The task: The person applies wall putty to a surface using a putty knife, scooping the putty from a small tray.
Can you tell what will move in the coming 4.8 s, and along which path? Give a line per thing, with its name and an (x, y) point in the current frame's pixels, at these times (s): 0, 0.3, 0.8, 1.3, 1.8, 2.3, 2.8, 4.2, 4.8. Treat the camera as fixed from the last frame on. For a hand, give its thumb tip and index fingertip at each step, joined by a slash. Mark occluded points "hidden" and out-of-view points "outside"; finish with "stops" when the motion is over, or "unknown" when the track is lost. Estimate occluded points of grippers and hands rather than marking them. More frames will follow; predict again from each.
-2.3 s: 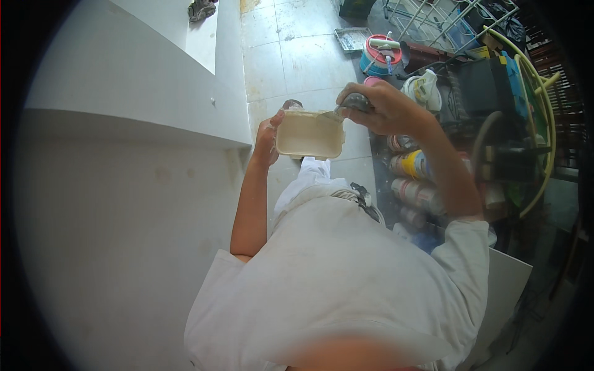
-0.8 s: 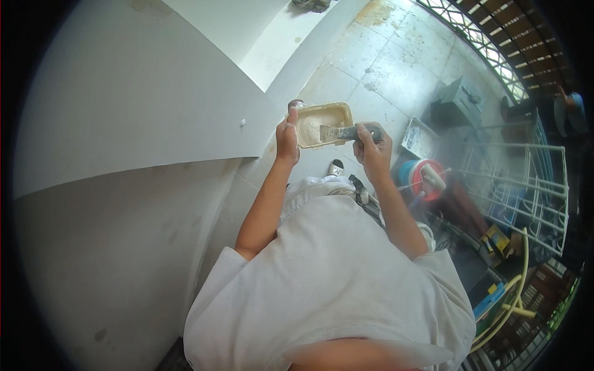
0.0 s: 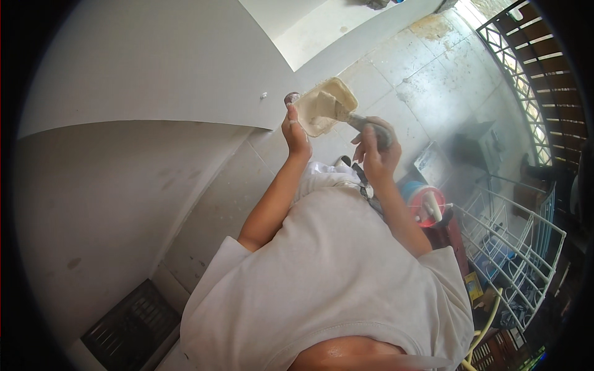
cream plastic putty tray: (325, 107) (325, 106) (312, 108) (301, 101) (318, 91) (377, 72) (363, 50) (338, 24) (334, 9)
putty knife with dark handle: (355, 121) (348, 120) (319, 110) (292, 101) (318, 79) (405, 62) (387, 28) outside outside
left hand: (286, 106)/(301, 100) (290, 104)/(304, 99) (281, 93)/(292, 103) (273, 85)/(286, 96) (294, 73)/(300, 86) (351, 56)/(357, 71) (339, 41)/(345, 54) (325, 38)/(326, 36) (318, 17)/(320, 19)
right hand: (367, 128)/(366, 120) (355, 124)/(357, 118) (322, 108)/(324, 103) (289, 97)/(294, 93) (322, 72)/(325, 71) (409, 59)/(409, 58) (394, 22)/(391, 23) outside outside

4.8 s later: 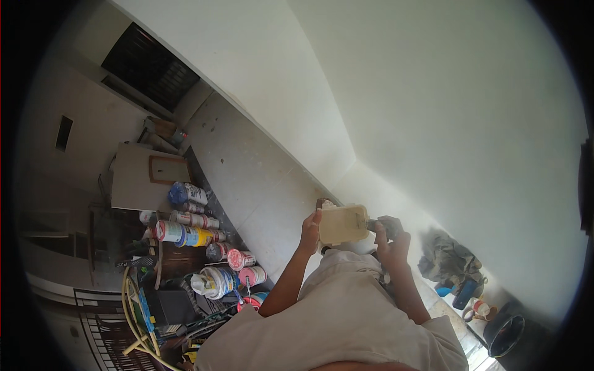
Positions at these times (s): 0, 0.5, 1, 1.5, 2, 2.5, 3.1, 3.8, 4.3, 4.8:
cream plastic putty tray: (343, 224) (347, 217) (340, 218) (342, 219) (343, 211) (342, 207) (344, 212) (347, 225) (353, 230) (374, 260)
putty knife with dark handle: (373, 225) (386, 222) (374, 219) (374, 223) (361, 230) (341, 232) (325, 242) (315, 256) (330, 271) (362, 305)
left hand: (318, 210)/(330, 212) (321, 202)/(335, 203) (316, 203)/(329, 203) (319, 202)/(332, 203) (322, 192)/(336, 194) (322, 189)/(337, 193) (329, 195)/(337, 201) (333, 198)/(352, 205) (335, 207)/(353, 211) (348, 239)/(366, 238)
right hand: (378, 222)/(379, 219) (389, 218)/(390, 214) (374, 216)/(378, 215) (371, 220)/(377, 217) (351, 236)/(360, 225) (331, 233)/(343, 228) (314, 256)/(325, 246) (301, 266)/(312, 256) (314, 285)/(327, 270) (353, 324)/(358, 310)

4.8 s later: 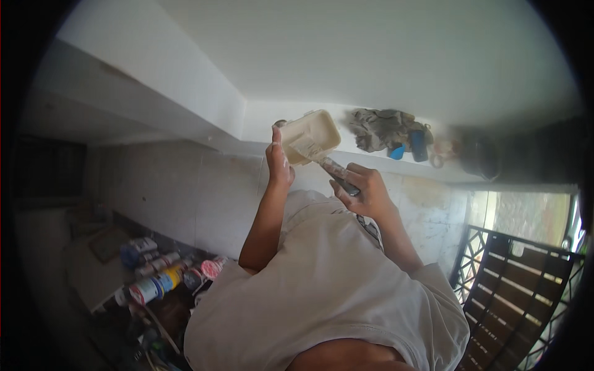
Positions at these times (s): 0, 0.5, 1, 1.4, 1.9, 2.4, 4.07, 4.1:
cream plastic putty tray: (309, 136) (260, 170) (198, 217) (170, 257) (167, 268) (182, 255) stops
putty knife with dark handle: (327, 164) (284, 192) (212, 236) (162, 254) (169, 255) (150, 224) (159, 262) (159, 262)
left hand: (273, 130)/(290, 125) (226, 180)/(242, 174) (177, 236)/(186, 224) (169, 279)/(170, 268) (173, 292)/(172, 280) (183, 281)/(183, 273) (163, 266)/(174, 259) (163, 266)/(174, 260)
right hand: (336, 191)/(328, 170) (302, 206)/(285, 193) (232, 240)/(212, 239) (161, 239)/(165, 240) (165, 241)/(171, 242) (139, 211)/(145, 214) (146, 264)/(151, 260) (145, 263)/(151, 260)

